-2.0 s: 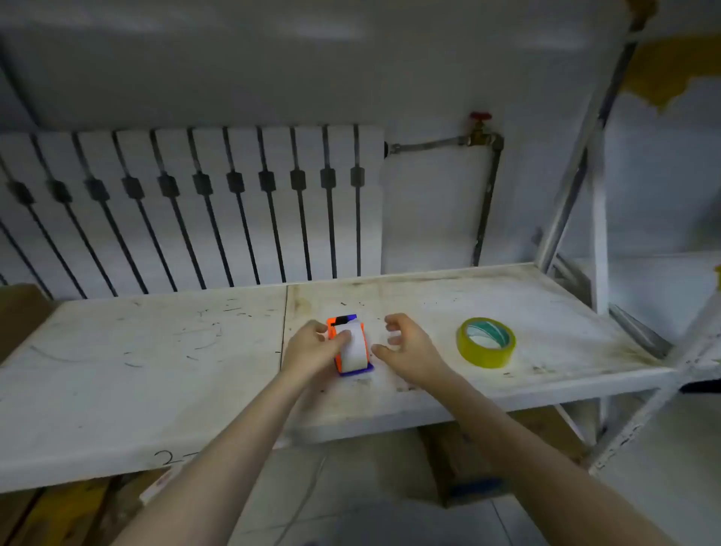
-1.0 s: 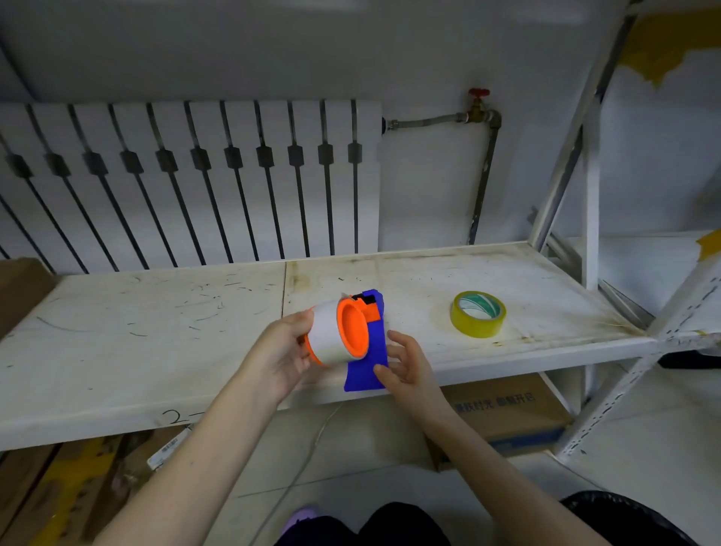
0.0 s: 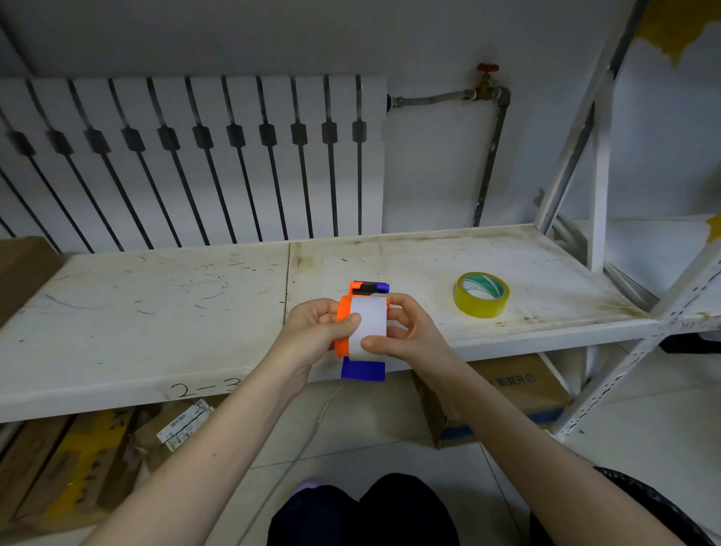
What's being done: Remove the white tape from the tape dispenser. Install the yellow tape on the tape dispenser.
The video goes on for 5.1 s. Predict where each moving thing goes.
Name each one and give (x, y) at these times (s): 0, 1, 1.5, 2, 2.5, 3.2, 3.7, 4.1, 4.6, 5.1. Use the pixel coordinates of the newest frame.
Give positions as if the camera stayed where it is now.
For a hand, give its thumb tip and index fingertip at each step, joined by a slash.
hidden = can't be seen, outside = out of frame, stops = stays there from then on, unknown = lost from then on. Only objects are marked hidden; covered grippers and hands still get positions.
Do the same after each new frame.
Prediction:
orange and blue tape dispenser: (359, 329) (365, 311) (358, 304) (357, 296) (366, 301) (363, 303) (359, 281) (353, 276) (326, 284) (349, 273)
white tape roll: (367, 328) (392, 306) (418, 301) (528, 274) (560, 285) (563, 292) stops
yellow tape roll: (481, 294) (481, 294) (481, 294) (481, 294) (481, 294) (481, 294) (423, 259) (405, 288) (386, 319) (393, 297)
left hand: (358, 315)/(355, 318) (357, 288)/(358, 291) (355, 291)/(342, 292) (408, 296)/(409, 273) (373, 297)/(354, 271) (355, 302)/(358, 300) (355, 281)/(359, 272) (353, 291)/(358, 281) (321, 291)/(321, 274) (349, 307)/(353, 291)
right hand: (360, 338)/(376, 301) (379, 316)/(399, 291) (408, 307)/(426, 285) (505, 278)/(546, 259) (545, 295)/(573, 270) (476, 304)/(472, 304) (435, 260)/(426, 266) (414, 296)/(402, 297) (402, 324)/(387, 314) (399, 305)/(387, 303)

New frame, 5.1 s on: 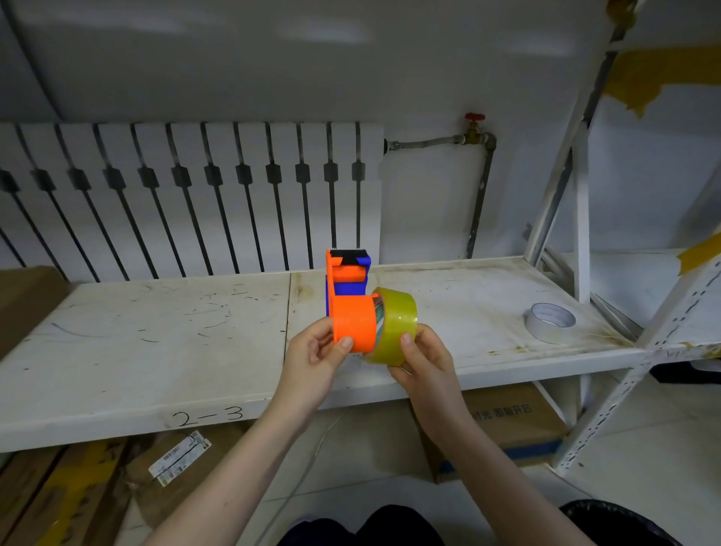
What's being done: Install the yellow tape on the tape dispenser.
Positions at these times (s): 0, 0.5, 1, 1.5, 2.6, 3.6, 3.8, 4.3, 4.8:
orange and blue tape dispenser: (350, 304) (356, 311) (358, 321) (364, 328) (379, 328) (399, 329) (387, 340) (379, 353) (385, 366)
yellow tape roll: (391, 326) (396, 336) (400, 343) (402, 354) (372, 344) (386, 356) (373, 365) (373, 373) (368, 380)
left hand: (351, 336)/(354, 320) (362, 350)/(367, 335) (369, 362)/(376, 341) (363, 359)/(367, 350) (386, 353)/(384, 339) (392, 362)/(399, 355) (378, 345)/(392, 357) (379, 368)/(389, 360) (360, 368)/(365, 368)
right hand: (397, 334)/(386, 332) (404, 338)/(395, 335) (410, 344)/(400, 344) (415, 351)/(400, 352) (359, 376)/(394, 316) (378, 379)/(369, 375) (372, 385)/(374, 383) (364, 404)/(388, 334) (359, 421)/(379, 348)

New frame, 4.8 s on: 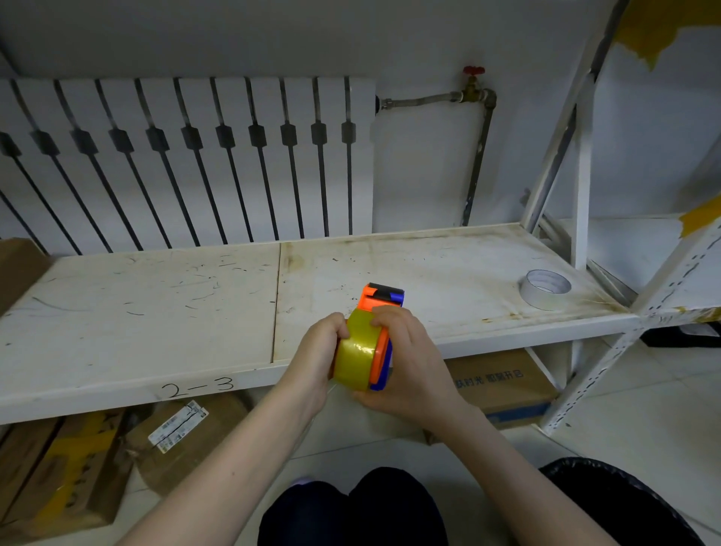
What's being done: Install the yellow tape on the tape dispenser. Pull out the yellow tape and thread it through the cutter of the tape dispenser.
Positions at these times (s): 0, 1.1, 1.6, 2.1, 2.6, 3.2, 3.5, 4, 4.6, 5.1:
orange and blue tape dispenser: (374, 334) (355, 332) (347, 350) (343, 321) (340, 323) (344, 332) stops
yellow tape roll: (357, 349) (358, 348) (348, 324) (335, 308) (330, 309) (333, 319) (334, 324) (329, 326) stops
left hand: (348, 337)/(353, 337) (366, 368)/(372, 348) (366, 351)/(357, 327) (350, 319)/(335, 283) (347, 311)/(334, 295) (346, 319)/(336, 301) (352, 326)/(338, 301) (337, 323)/(319, 296) (342, 319)/(317, 301) (342, 327)/(316, 306)
right hand: (348, 390)/(368, 317) (369, 331)/(365, 325) (353, 304)/(357, 308) (353, 281)/(351, 287) (336, 275)/(331, 280) (325, 262)/(320, 267) (320, 255)/(316, 260) (332, 245)/(329, 250) (324, 250)/(322, 254) (337, 222)/(331, 227)

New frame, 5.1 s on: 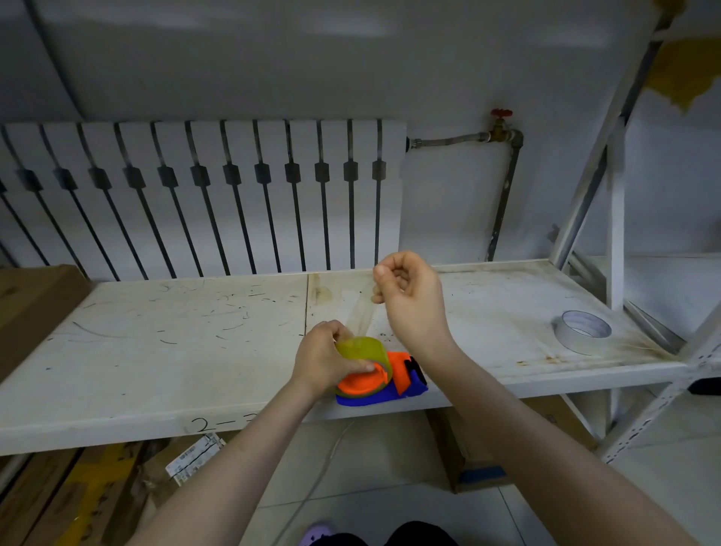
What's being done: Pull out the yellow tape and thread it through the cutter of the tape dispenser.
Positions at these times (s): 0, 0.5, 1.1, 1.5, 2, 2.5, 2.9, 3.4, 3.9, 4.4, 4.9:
yellow tape roll: (363, 367) (360, 368) (360, 368) (367, 366) (350, 360) (335, 354) stops
left hand: (377, 367)/(350, 344) (371, 367)/(348, 343) (369, 368)/(349, 338) (385, 364)/(368, 338) (362, 356)/(355, 320) (389, 368)/(398, 353) (390, 372)/(397, 363) (399, 389)/(390, 378) stops
right hand: (381, 265)/(376, 270) (456, 292)/(450, 291) (464, 323)/(459, 322) (424, 279)/(436, 276) (449, 342)/(458, 342) (433, 359)/(449, 361) (436, 369)/(452, 367) (430, 386)/(446, 384) (429, 387)/(446, 387) (433, 377)/(445, 380) (436, 376)/(447, 383)

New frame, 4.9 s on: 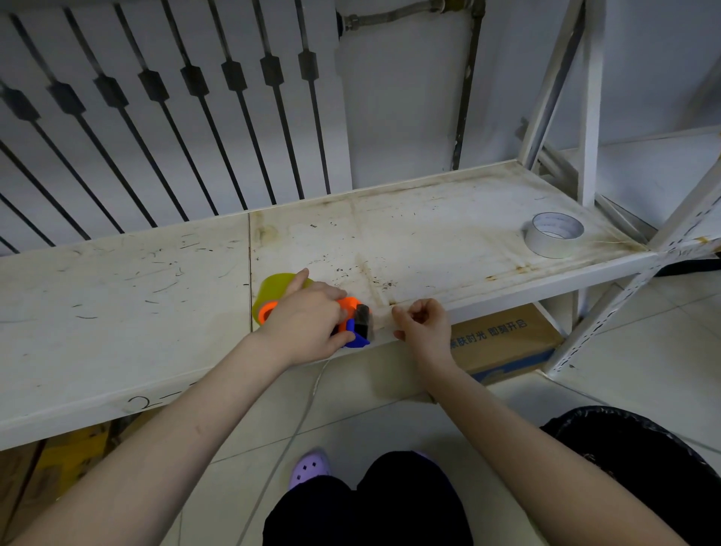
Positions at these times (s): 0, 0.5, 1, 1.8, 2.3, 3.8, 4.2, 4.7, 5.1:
orange and blue tape dispenser: (321, 321) (322, 321) (323, 318) (325, 319) (324, 319) (325, 313) (325, 311) stops
left hand: (355, 330)/(346, 319) (360, 334)/(356, 293) (364, 331)/(347, 305) (349, 328)/(353, 303) (349, 327)/(352, 315) (339, 303)/(343, 306) (341, 291)/(336, 304) (340, 289)/(341, 299) (335, 283)/(339, 289)
right hand: (398, 307)/(410, 314) (398, 319)/(413, 322) (404, 320)/(417, 325) (400, 318)/(417, 319) (392, 324)/(412, 325) (402, 293)/(406, 297) (374, 296)/(402, 291) (380, 292)/(406, 285) (379, 288)/(392, 282)

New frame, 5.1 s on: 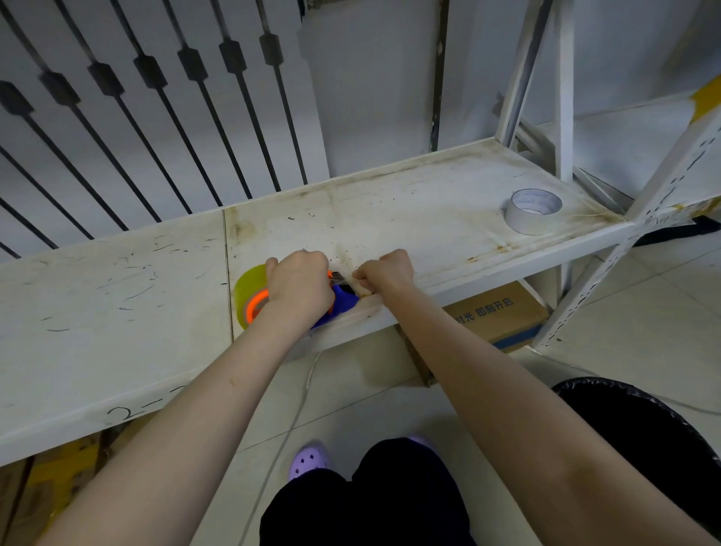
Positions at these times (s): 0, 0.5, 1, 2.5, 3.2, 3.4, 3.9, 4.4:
orange and blue tape dispenser: (306, 301) (309, 305) (309, 302) (313, 308) (306, 297) (309, 297) (325, 271) (316, 270)
yellow tape roll: (258, 295) (257, 295) (256, 296) (263, 287) (242, 293) (243, 299) hidden hidden
left hand: (314, 276)/(318, 282) (318, 271)/(318, 271) (313, 274)/(315, 280) (355, 324)/(338, 303) (347, 300)/(332, 262) (352, 295)/(333, 257) (346, 247)/(316, 226) (340, 245)/(304, 229)
right hand: (360, 278)/(373, 271) (358, 261)/(371, 247) (350, 267)/(370, 250) (402, 309)/(409, 312) (391, 251)/(399, 254) (395, 248)/(403, 252) (344, 163)/(341, 163) (296, 174)/(303, 159)

